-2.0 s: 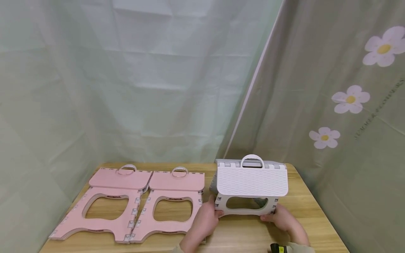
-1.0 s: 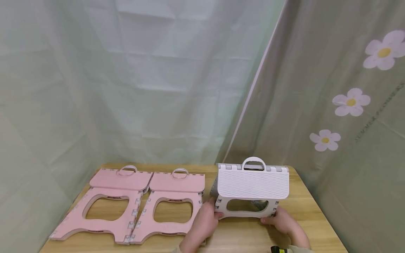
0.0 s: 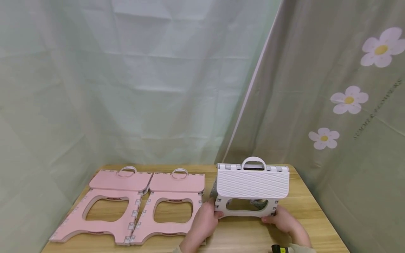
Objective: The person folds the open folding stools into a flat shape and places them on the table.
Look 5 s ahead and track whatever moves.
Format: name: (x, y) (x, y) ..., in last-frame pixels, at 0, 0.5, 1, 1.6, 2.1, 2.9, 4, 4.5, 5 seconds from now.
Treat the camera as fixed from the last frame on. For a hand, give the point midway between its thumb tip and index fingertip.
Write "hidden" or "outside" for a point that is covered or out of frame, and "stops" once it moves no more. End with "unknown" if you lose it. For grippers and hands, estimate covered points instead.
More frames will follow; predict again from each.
right hand: (255, 215) (256, 214) (256, 214) (256, 214) (255, 214) (256, 215) (260, 211) (261, 206) unknown

